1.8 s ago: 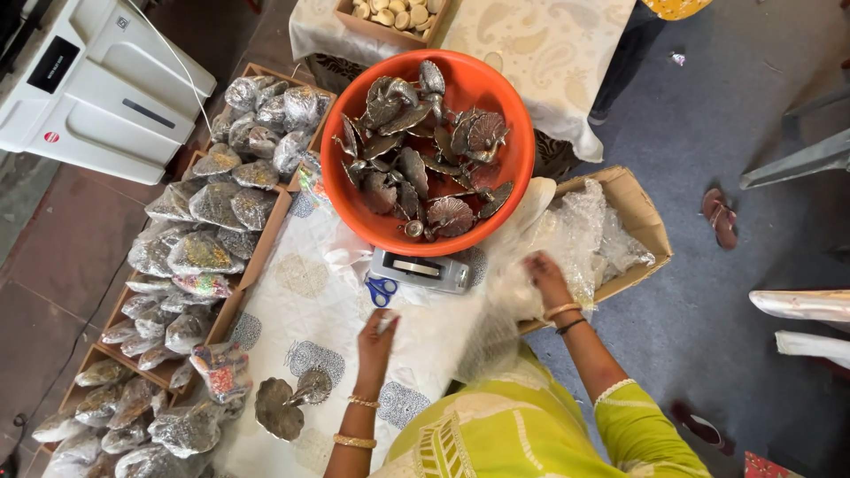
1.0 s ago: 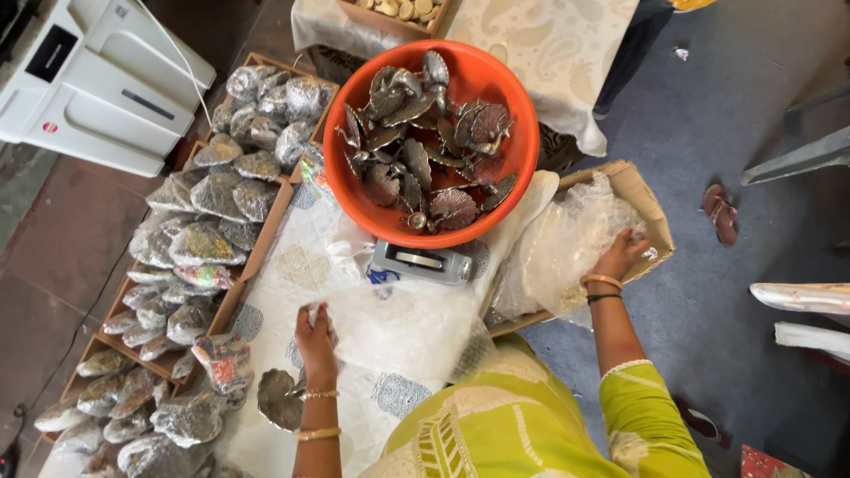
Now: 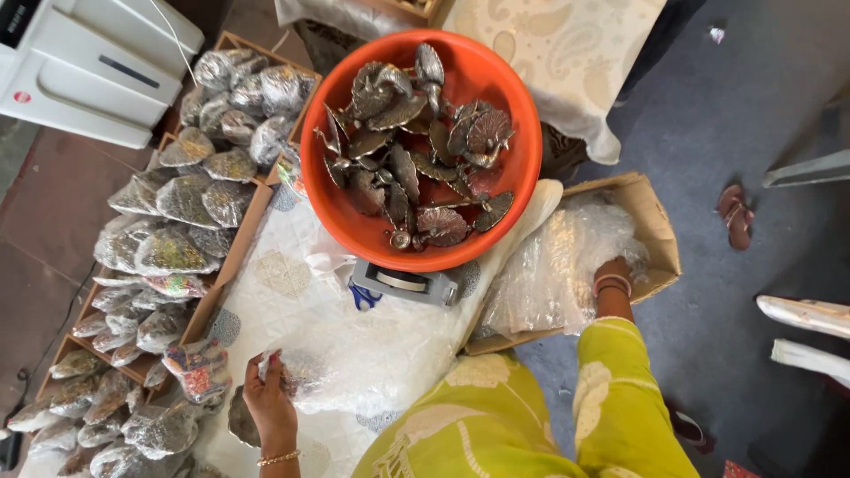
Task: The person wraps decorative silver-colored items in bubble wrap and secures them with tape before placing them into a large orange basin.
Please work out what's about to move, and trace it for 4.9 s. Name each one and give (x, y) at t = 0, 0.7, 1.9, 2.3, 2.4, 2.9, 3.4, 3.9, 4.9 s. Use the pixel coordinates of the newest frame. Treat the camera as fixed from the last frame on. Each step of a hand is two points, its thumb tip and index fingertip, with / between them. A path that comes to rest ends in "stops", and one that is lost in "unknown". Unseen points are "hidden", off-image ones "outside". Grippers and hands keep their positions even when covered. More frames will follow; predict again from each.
clear bubble wrap sheet: (359, 365) (358, 364) (335, 360) (318, 377) (318, 376) (313, 387) (255, 444) (272, 406) (393, 326)
bunch of spare bubble wrap: (564, 263) (564, 266) (583, 246) (573, 260) (574, 260) (499, 317) stops
left hand: (278, 360)/(279, 354) (271, 352)/(273, 344) (250, 368)/(248, 359) (241, 383)/(241, 375) (243, 381)/(242, 373) (249, 395)/(242, 387) (204, 454)/(191, 451) (213, 421)/(191, 410) (296, 453)/(298, 439)
right hand: (608, 262)/(615, 256) (592, 266)/(596, 255) (592, 230)/(618, 211) (574, 230)/(606, 211) (574, 229)/(609, 211) (381, 320)/(364, 291) (281, 421)/(277, 393) (230, 339)/(231, 334) (346, 259)/(343, 253)

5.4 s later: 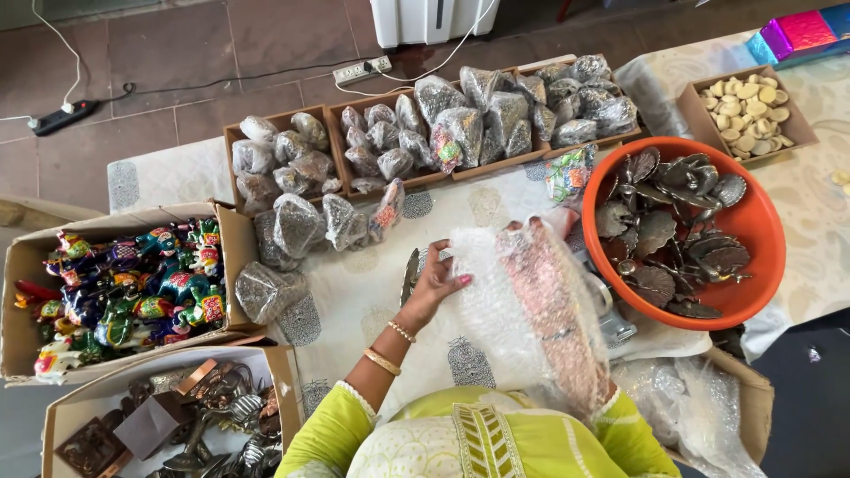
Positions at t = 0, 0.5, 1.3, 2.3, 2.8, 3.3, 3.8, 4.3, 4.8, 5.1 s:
silver peacock figurine: (414, 275) (414, 275) (449, 275) (480, 256) (456, 265) (461, 265) (462, 266) (442, 267) (440, 275) (436, 278)
clear bubble wrap sheet: (525, 303) (474, 329) (406, 336) (441, 305) (439, 292) stops
left hand: (465, 283)/(451, 245) (422, 323)/(437, 300) (369, 354)/(369, 315) (443, 328)/(430, 291) (429, 311)/(407, 272) (403, 326)/(391, 302) (424, 314)/(418, 273) (423, 313)/(407, 266) (436, 328)/(429, 306) (439, 347)/(444, 317)
right hand: (560, 249)/(556, 240) (508, 269)/(501, 260) (459, 292)/(454, 273) (483, 282)/(488, 265) (461, 288)/(463, 262) (478, 288)/(486, 267) (482, 298)/(491, 275) (477, 286)/(464, 276) (457, 305)/(467, 266) (460, 309)/(462, 276)

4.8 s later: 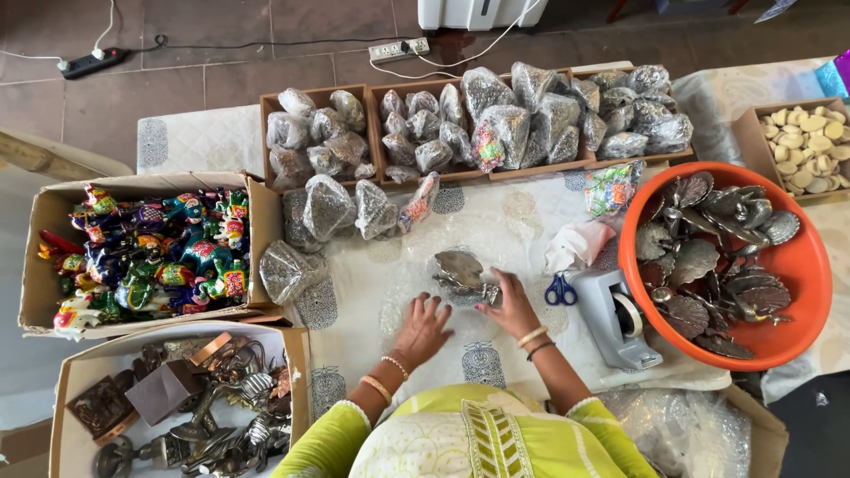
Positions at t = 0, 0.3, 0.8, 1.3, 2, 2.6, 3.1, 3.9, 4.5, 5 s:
clear bubble wrap sheet: (465, 289) (465, 289) (465, 289) (469, 285) (490, 274) (491, 271) (496, 270) (493, 276) (486, 277) (484, 280)
left hand: (450, 328)/(446, 304) (452, 347)/(460, 318) (418, 275)/(395, 251) (420, 257)/(417, 248) (474, 312)/(482, 305) (470, 309)/(483, 295) (477, 306)/(482, 289) (472, 307)/(478, 290) (467, 320)/(479, 306) (431, 327)/(421, 286)
right hand: (475, 308)/(490, 270) (477, 311)/(483, 279) (483, 312)/(487, 283) (490, 313)/(493, 284) (491, 313)/(492, 281) (477, 276)/(474, 264) (485, 289)/(478, 272) (501, 311)/(501, 297) (479, 310)/(469, 285) (476, 308)/(475, 290)

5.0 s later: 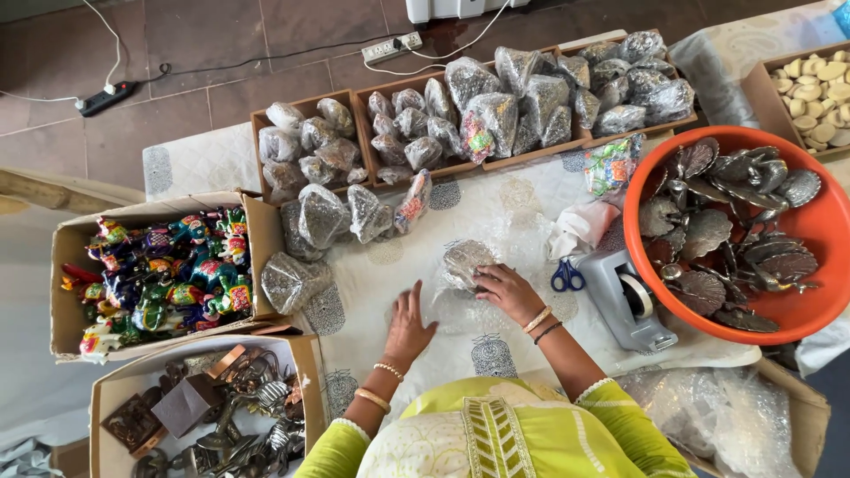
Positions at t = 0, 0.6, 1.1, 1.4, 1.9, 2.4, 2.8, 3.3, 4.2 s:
left hand: (432, 322)/(418, 282) (469, 273)/(466, 271) (488, 253)/(486, 274) (465, 239)/(482, 255) (461, 295)/(463, 275) (474, 304)/(477, 275) (475, 306)/(480, 275) (473, 308)/(483, 281) (462, 276)/(492, 264)
right hand: (476, 299)/(474, 281) (477, 301)/(475, 283) (481, 299)/(476, 273) (482, 301)/(477, 274) (485, 297)/(484, 279) (482, 298)/(486, 280) (484, 235)/(488, 208) (492, 262)/(488, 256) (499, 292)/(492, 276)

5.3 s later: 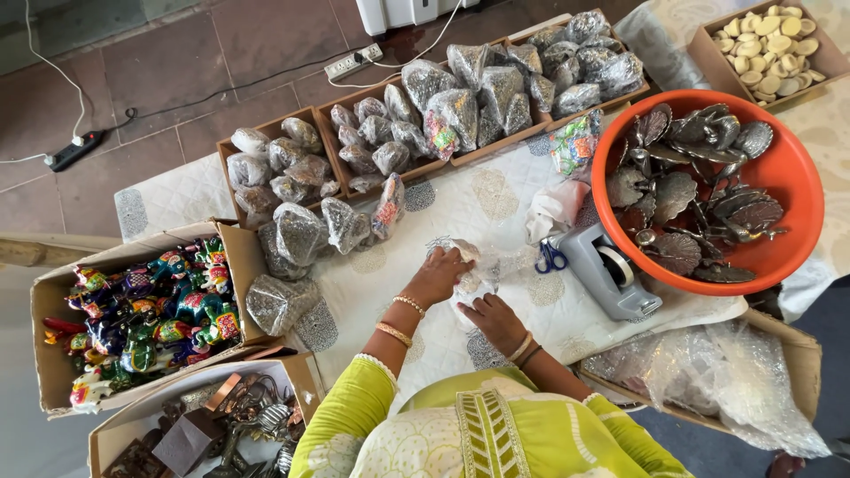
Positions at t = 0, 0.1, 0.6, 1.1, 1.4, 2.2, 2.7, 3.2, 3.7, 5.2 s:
left hand: (456, 281)/(474, 264) (457, 282)/(474, 264) (459, 283)/(475, 264) (462, 293)/(479, 274) (462, 294)/(478, 276) (462, 288)/(475, 271) (461, 293)/(474, 279) (471, 283)/(471, 277) stops
right hand: (478, 317)/(457, 301) (478, 315)/(461, 302) (474, 309)/(468, 301) (489, 270)/(487, 266) (485, 291)/(480, 278) (473, 305)/(470, 297) (472, 286)/(478, 277) (476, 277)/(478, 265) (510, 268)/(513, 252) (483, 270)/(488, 246)

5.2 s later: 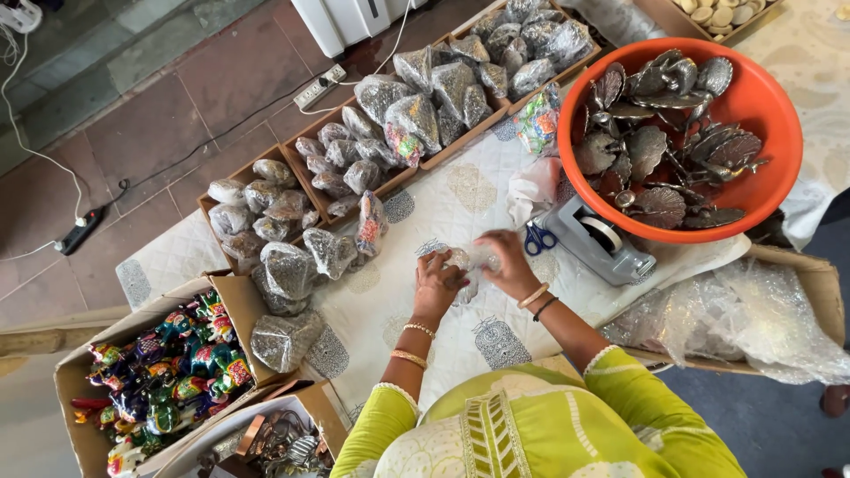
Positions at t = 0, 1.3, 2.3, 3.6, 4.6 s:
right hand: (474, 270)/(474, 245) (462, 277)/(458, 268) (565, 262)/(565, 258) (652, 284)/(663, 273) (475, 290)/(475, 284)

